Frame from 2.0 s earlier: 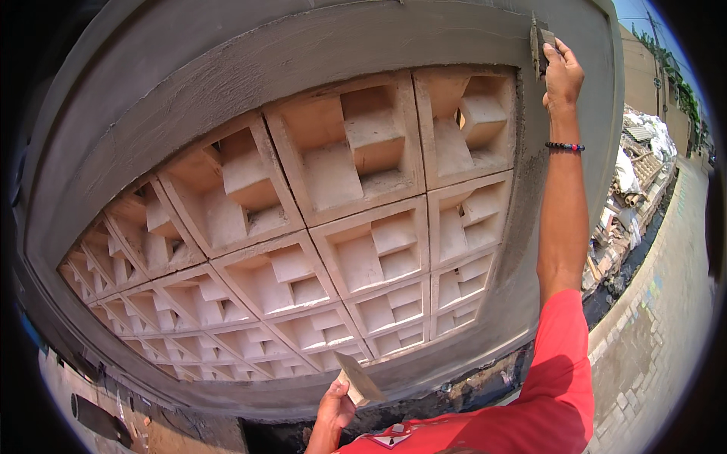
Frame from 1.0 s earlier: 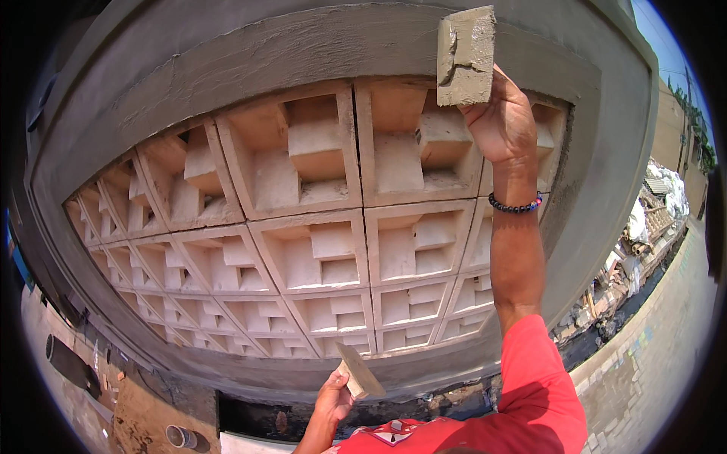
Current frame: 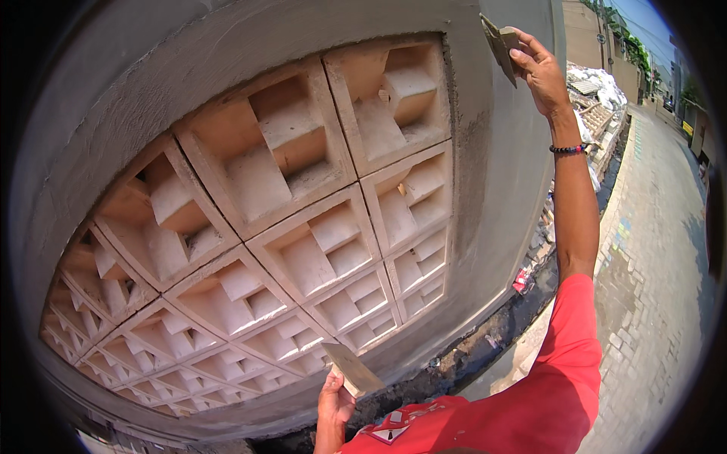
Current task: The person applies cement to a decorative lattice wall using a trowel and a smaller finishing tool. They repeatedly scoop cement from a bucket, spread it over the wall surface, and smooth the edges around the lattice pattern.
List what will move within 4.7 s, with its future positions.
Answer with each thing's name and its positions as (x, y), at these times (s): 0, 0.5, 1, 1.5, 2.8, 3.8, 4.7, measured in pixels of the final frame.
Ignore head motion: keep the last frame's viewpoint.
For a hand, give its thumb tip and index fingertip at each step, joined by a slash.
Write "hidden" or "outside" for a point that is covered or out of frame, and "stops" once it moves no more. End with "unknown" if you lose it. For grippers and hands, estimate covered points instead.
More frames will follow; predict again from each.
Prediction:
small cement-coated finishing trowel: (501, 48) (471, 76) (485, 12) (482, 89) (490, 15) (470, 140) (470, 115)
larger rectangular plastering float: (352, 369) (370, 358) (372, 354) (380, 343) (380, 351) (388, 348) (381, 350)
left hand: (341, 375)/(341, 363) (357, 365)/(359, 356) (361, 360)/(361, 351) (369, 349)/(369, 339) (370, 356)/(368, 345) (378, 353)/(377, 342) (372, 355)/(371, 346)
right hand: (513, 50)/(507, 32) (490, 87)/(480, 69) (497, 14)/outside (499, 92)/(488, 72) (498, 12)/outside (488, 147)/(477, 136) outside

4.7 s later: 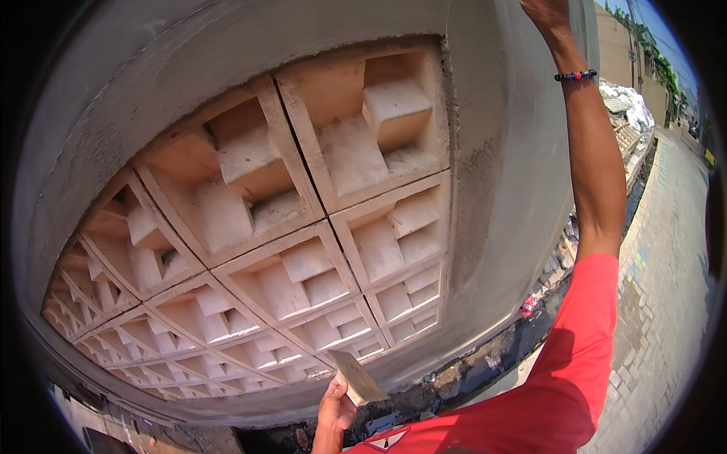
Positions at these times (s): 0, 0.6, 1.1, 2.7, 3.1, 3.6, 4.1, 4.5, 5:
small cement-coated finishing trowel: (479, 140) (479, 117) (518, 28) (523, 26) (519, 36) (519, 100) (535, 175) (543, 35) (516, 0)
right hand: outside (506, 122)/(491, 105) (533, 34)/(524, 11) (532, 13)/(516, 3) (527, 22)/(513, 13) (532, 97)/(520, 85) (546, 168)/(534, 153) (557, 39)/(543, 23) outside

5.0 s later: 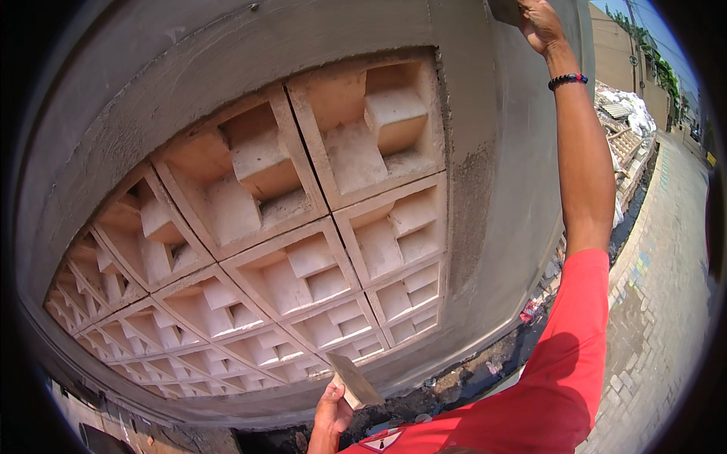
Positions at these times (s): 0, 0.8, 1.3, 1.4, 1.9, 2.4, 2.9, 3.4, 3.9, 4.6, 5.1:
small cement-coated finishing trowel: (505, 10) hidden hidden hidden hidden outside (424, 13) (472, 130) (366, 262) (273, 335) (244, 363)
larger rectangular plastering float: (354, 380) (359, 375) (356, 377) (354, 378) (341, 380) (334, 381) (334, 382) (327, 383) (310, 375) (279, 392) (261, 386)
left hand: (344, 386)/(346, 373) (347, 380)/(350, 370) (343, 382)/(344, 372) (341, 383)/(343, 373) (328, 385)/(331, 375) (320, 386)/(324, 376) (322, 386)/(325, 376) (313, 390)/(315, 377) (300, 394)/(304, 371) (275, 413)/(275, 391) (256, 405)/(256, 380)

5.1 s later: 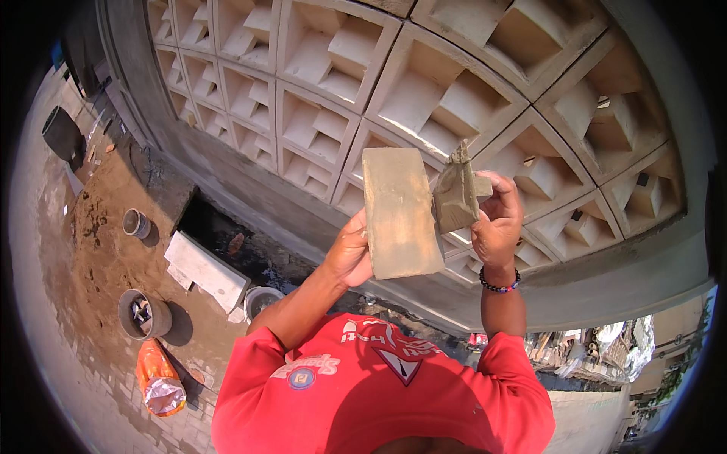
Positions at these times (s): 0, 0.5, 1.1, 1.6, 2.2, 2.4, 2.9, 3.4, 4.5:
small cement-coated finishing trowel: (458, 191) (433, 218) (427, 237) (464, 240) (445, 266) (518, 202) (608, 81) (605, 38) (620, 57)
larger rectangular plastering float: (402, 212) (390, 210) (376, 209) (387, 205) (375, 195) (350, 193) (296, 197) (277, 195) (278, 192)
left hand: (379, 226)/(395, 200) (366, 219)/(387, 204) (343, 215)/(374, 201) (361, 214)/(374, 183) (356, 205)/(360, 179) (334, 204)/(341, 180) (277, 210)/(289, 193) (259, 208)/(269, 189) (259, 203)/(272, 187)
right hand: (463, 216)/(481, 173) (448, 230)/(446, 195) (461, 253)/(454, 220) (483, 245)/(471, 213) (469, 263)/(447, 235) (536, 230)/(517, 191) (610, 101)/(618, 90) (618, 53)/(623, 59) (630, 69)/(636, 78)

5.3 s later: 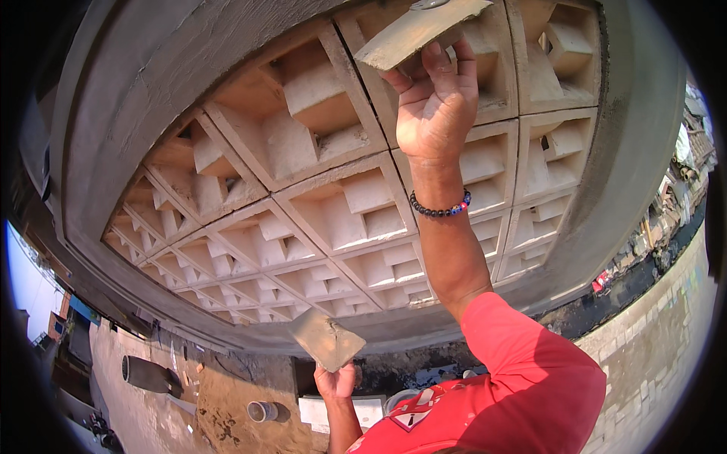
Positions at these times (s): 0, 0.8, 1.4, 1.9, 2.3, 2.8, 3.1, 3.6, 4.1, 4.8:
small cement-coated finishing trowel: (420, 32) (378, 4) (432, 13) (290, 84) (488, 14) (295, 45) (197, 115) (303, 49) (161, 150) (207, 128)
larger rectangular plastering float: (327, 338) (326, 337) (329, 338) (327, 339) (328, 339) (323, 347) (316, 360) (322, 356) (302, 381) (307, 375)
left hand: (321, 354)/(323, 338) (320, 352)/(322, 335) (321, 354)/(324, 338) (319, 355)/(322, 338) (321, 353)/(325, 337) (317, 362)/(318, 346) (312, 373)/(312, 357) (318, 372)/(317, 355) (304, 395)/(300, 381) (308, 391)/(305, 376)
right hand: (435, 49)/(448, 29) (381, 1)/outside (454, 16)/(451, 10) (308, 81)/(314, 70) (504, 21)/(500, 9) (309, 47)/(323, 41) (205, 118)/(221, 105) (304, 60)/(323, 50) (160, 162)/(172, 150) (209, 137)/(226, 118)

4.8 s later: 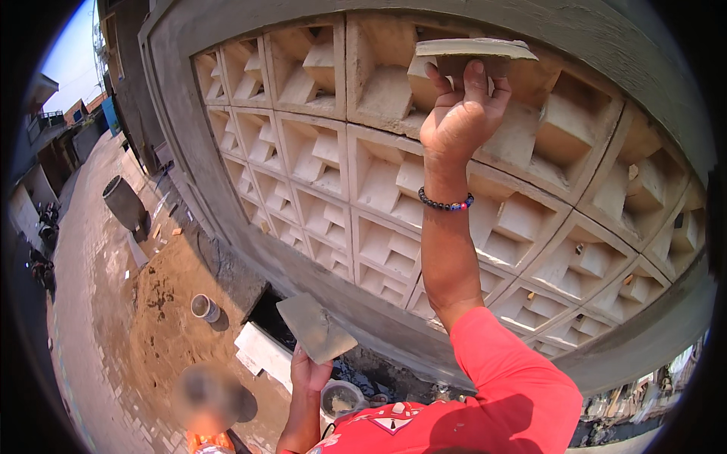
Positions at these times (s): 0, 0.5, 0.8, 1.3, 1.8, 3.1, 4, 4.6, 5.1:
small cement-coated finishing trowel: (474, 53) (416, 24) (297, 52) (394, 219) (407, 303) (444, 320) (428, 296) (430, 312) (437, 328)
larger rectangular plastering float: (316, 327) (297, 337) (292, 339) (337, 316) (381, 310) (394, 320) (402, 322) (402, 307) (396, 309)
left hand: (307, 342)/(311, 325) (290, 350)/(293, 335) (286, 355)/(292, 335) (323, 337)/(331, 313) (363, 332)/(378, 308) (380, 335)/(393, 308) (383, 331)/(396, 308) (386, 310)/(395, 300) (376, 301)/(381, 296)
right hand: (478, 64)/(490, 63) (410, 32)/(432, 34) (307, 60)/(316, 54) (413, 220)/(393, 191) (431, 307)/(422, 281) (462, 320)/(451, 296) (438, 286)/(427, 278) (439, 300)/(429, 292) (450, 324)/(430, 319)

